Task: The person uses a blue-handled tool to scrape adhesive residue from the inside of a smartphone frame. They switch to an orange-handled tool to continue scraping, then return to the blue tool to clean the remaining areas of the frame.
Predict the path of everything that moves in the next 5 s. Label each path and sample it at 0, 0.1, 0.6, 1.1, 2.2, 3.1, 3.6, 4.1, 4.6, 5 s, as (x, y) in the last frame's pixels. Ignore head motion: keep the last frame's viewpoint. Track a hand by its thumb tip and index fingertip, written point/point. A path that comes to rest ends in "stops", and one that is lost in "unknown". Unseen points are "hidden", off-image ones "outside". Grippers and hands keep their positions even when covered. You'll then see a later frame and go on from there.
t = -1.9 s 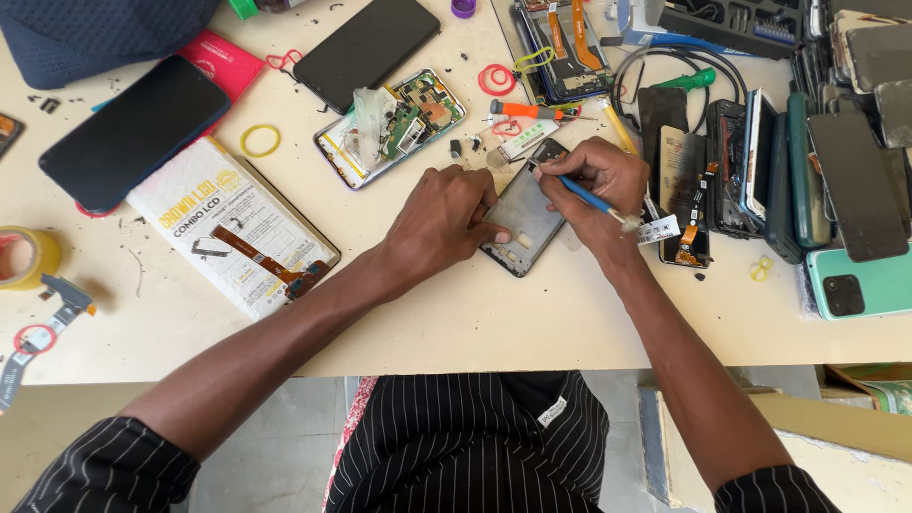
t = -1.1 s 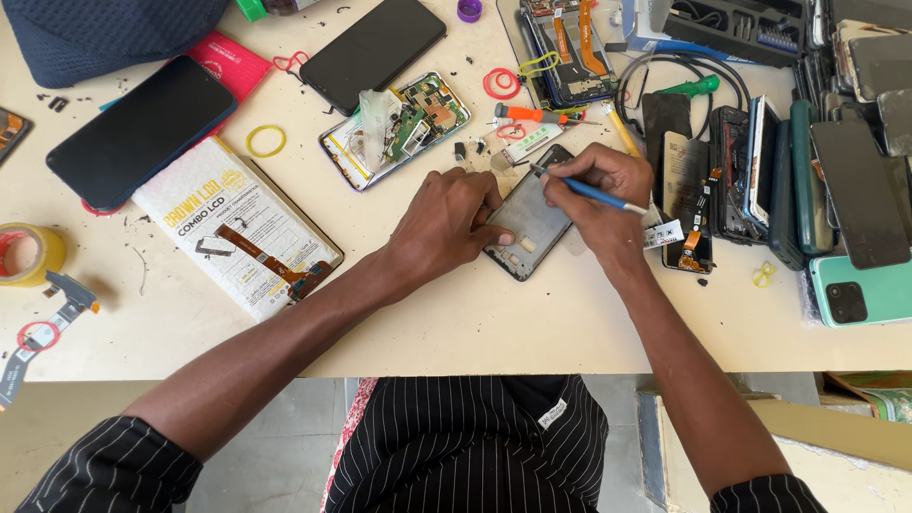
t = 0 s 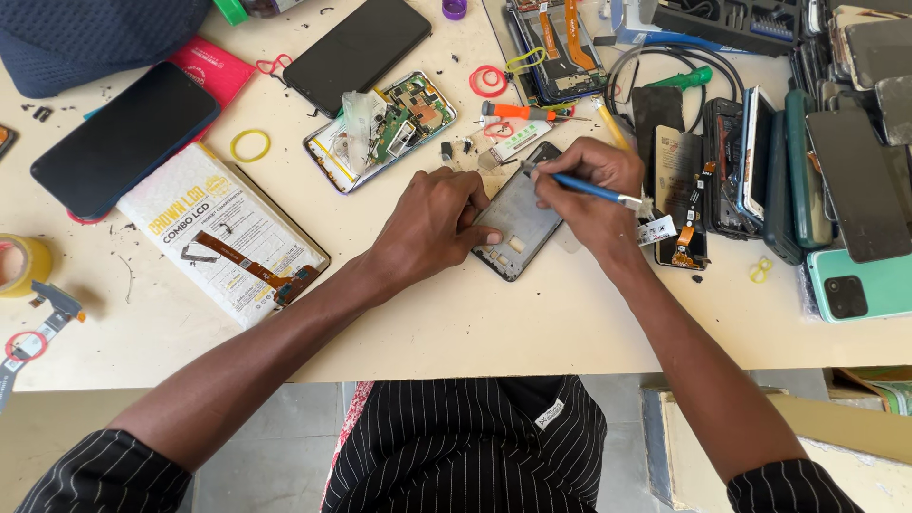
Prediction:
blue-handled scraping tool: (581, 185) (578, 195) (590, 175) (591, 183) (579, 195) (563, 204) (586, 180) (573, 206) (565, 217) (548, 230)
left hand: (497, 244)/(475, 213) (499, 244)/(474, 214) (500, 242)/(478, 211) (498, 241)/(476, 211) (498, 242)/(477, 211) (497, 241)/(476, 210) (501, 239)/(479, 213) (498, 272)/(515, 162) (495, 283)/(511, 179) (494, 283)/(507, 164)
right hand: (538, 176)/(544, 176) (540, 178)/(546, 179) (541, 165)/(549, 167) (542, 173)/(547, 171) (533, 176)/(538, 177) (522, 200)/(526, 191) (526, 180)/(530, 179) (521, 203)/(526, 196) (507, 215)/(514, 206) (496, 234)/(509, 229)

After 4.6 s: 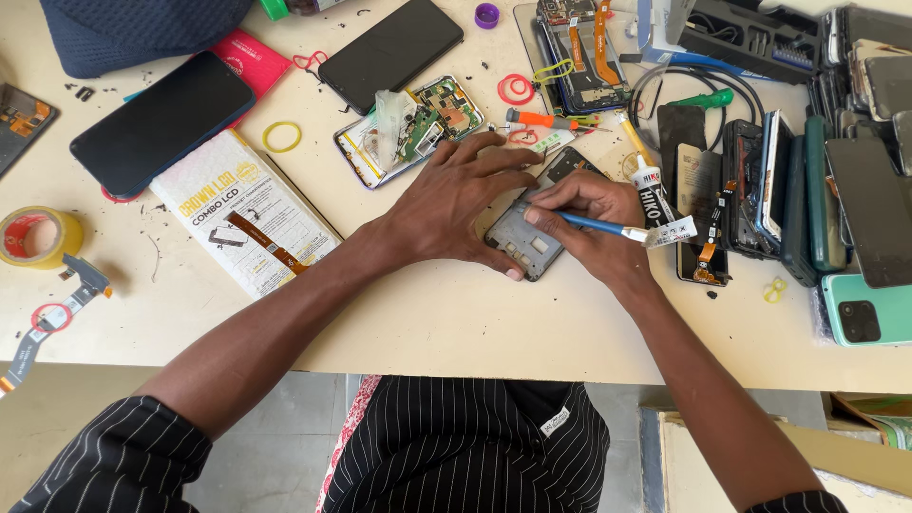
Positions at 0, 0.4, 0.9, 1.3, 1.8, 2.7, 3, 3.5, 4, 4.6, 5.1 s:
blue-handled scraping tool: (589, 222) (571, 234) (576, 226) (565, 233) (575, 232) (576, 226) (583, 215) (574, 227) (586, 215) (594, 205) (600, 202)
left hand: (515, 283)/(538, 181) (514, 283)/(534, 167) (514, 284)/(533, 169) (515, 284)/(534, 164) (519, 284)/(534, 168) (510, 263)/(522, 170) (512, 267)/(526, 172) stops
right hand: (530, 217)/(538, 208) (519, 235)/(533, 231) (527, 224)/(541, 223) (518, 241)/(530, 235) (525, 232)/(538, 230) (527, 225)/(539, 218) (535, 212)/(545, 212) (528, 228)/(538, 223) (537, 214)/(548, 210) (543, 208)/(553, 200) (549, 203)/(559, 196)

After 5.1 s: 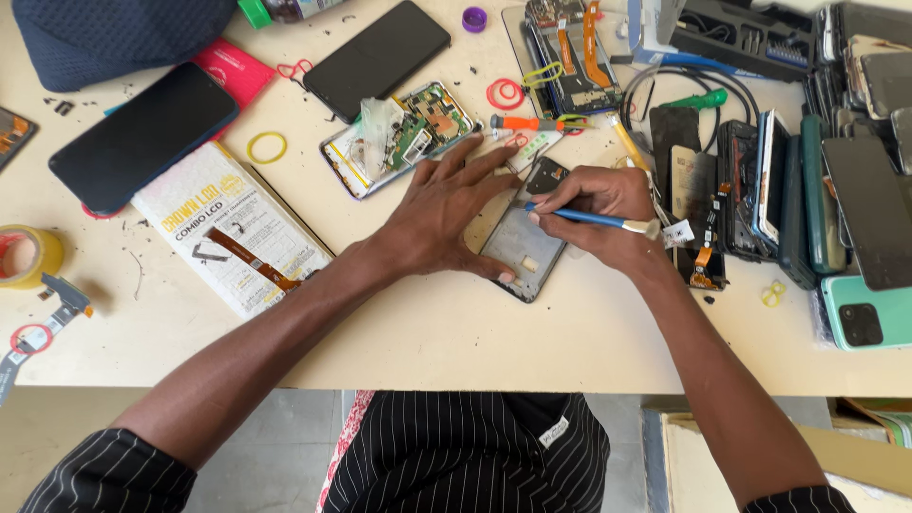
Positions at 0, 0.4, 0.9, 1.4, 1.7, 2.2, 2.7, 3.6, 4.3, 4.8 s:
gray and black smartphone frame: (533, 229) (534, 230) (534, 230) (534, 224) (539, 219) (538, 219) (538, 220) (544, 215) (548, 220) (555, 215)
blue-handled scraping tool: (589, 217) (593, 207) (588, 218) (587, 216) (570, 237) (577, 216) (587, 205) (569, 244) (571, 245) (629, 212)
left hand: (505, 285)/(515, 182) (507, 289)/(518, 182) (507, 287)/(518, 182) (504, 283)/(514, 185) (501, 276)/(513, 187) (502, 272)/(519, 187) (500, 271)/(518, 186) (505, 272)/(521, 178) (499, 269)/(521, 190) (512, 255)/(522, 192)
right hand: (538, 218)/(548, 211) (547, 195)/(554, 190) (538, 213)/(547, 205) (534, 211)/(542, 207) (527, 234)/(534, 227) (530, 222)/(537, 216) (533, 214)/(544, 211) (523, 235)/(532, 229) (522, 243)/(530, 236) (577, 191)/(590, 185)

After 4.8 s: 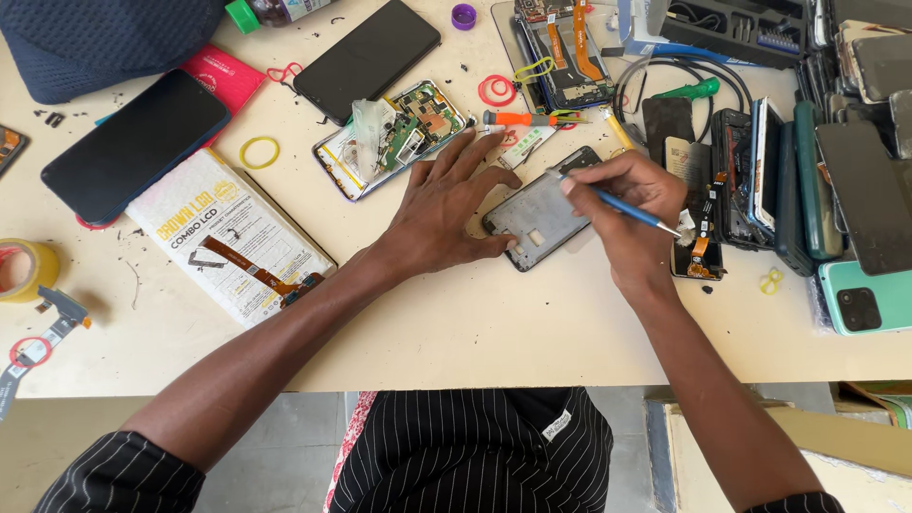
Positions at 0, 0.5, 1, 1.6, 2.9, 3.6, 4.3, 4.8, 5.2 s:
gray and black smartphone frame: (547, 209) (522, 235) (513, 170) (528, 187) (522, 189) (498, 260) (498, 245) stops
blue-handled scraping tool: (620, 204) (645, 194) (674, 194) (683, 196) (663, 195) (637, 202) (565, 212) (568, 206) (576, 207)
left hand: (506, 251)/(513, 188) (526, 276)/(506, 196) (496, 204)/(518, 144) (527, 246)/(541, 200) (513, 239)/(545, 186) (441, 143)/(522, 175) (447, 138)/(512, 154) (434, 139)/(508, 159) (428, 143)/(510, 153)
right hand: (567, 186)/(581, 179) (589, 165)/(601, 160) (633, 144)/(647, 142) (644, 142)/(658, 140) (614, 156)/(628, 152) (587, 173)/(602, 166) (515, 186)/(524, 176) (524, 184)/(529, 173) (526, 188)/(535, 173)

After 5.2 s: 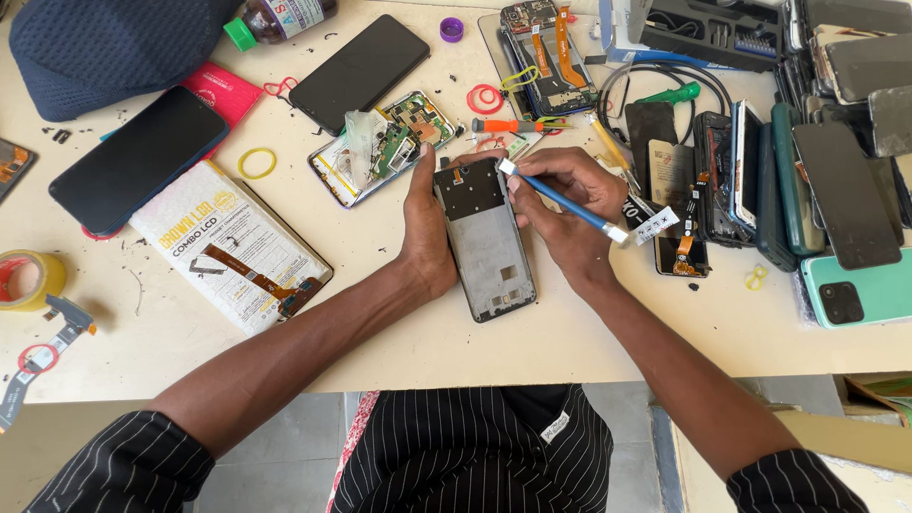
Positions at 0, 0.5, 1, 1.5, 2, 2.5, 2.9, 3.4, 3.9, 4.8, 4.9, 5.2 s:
gray and black smartphone frame: (484, 239) (491, 243) (496, 245) (500, 247) (500, 246) (499, 248) (504, 246) (500, 246) (502, 246) (501, 250) stops
blue-handled scraping tool: (563, 201) (559, 193) (561, 191) (572, 186) (567, 179) (566, 190) (578, 184) (565, 191) (574, 186) (571, 198) (567, 203) (573, 196)
left hand: (422, 144)/(500, 153) (426, 145)/(503, 159) (443, 159)/(469, 167) (455, 159)/(503, 174) (454, 154)/(509, 182) (457, 151)/(516, 179) (458, 154)/(511, 170) (456, 149)/(506, 174) (457, 160)/(510, 177) (459, 159)/(506, 180) (462, 156)/(499, 179) (461, 160)/(514, 183)

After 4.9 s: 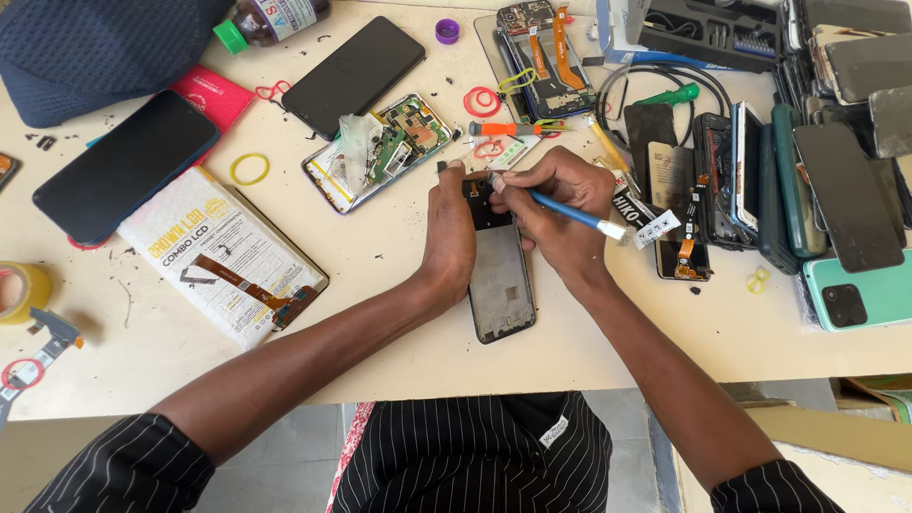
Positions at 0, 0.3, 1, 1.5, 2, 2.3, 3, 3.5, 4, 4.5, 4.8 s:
left hand: (454, 160)/(492, 182) (453, 164)/(507, 187) (451, 161)/(490, 185) (458, 162)/(508, 190) (456, 160)/(505, 187) (455, 158)/(507, 191) (456, 158)/(510, 185) (452, 161)/(505, 184) (454, 160)/(505, 179) (454, 155)/(495, 184) (455, 158)/(503, 188)

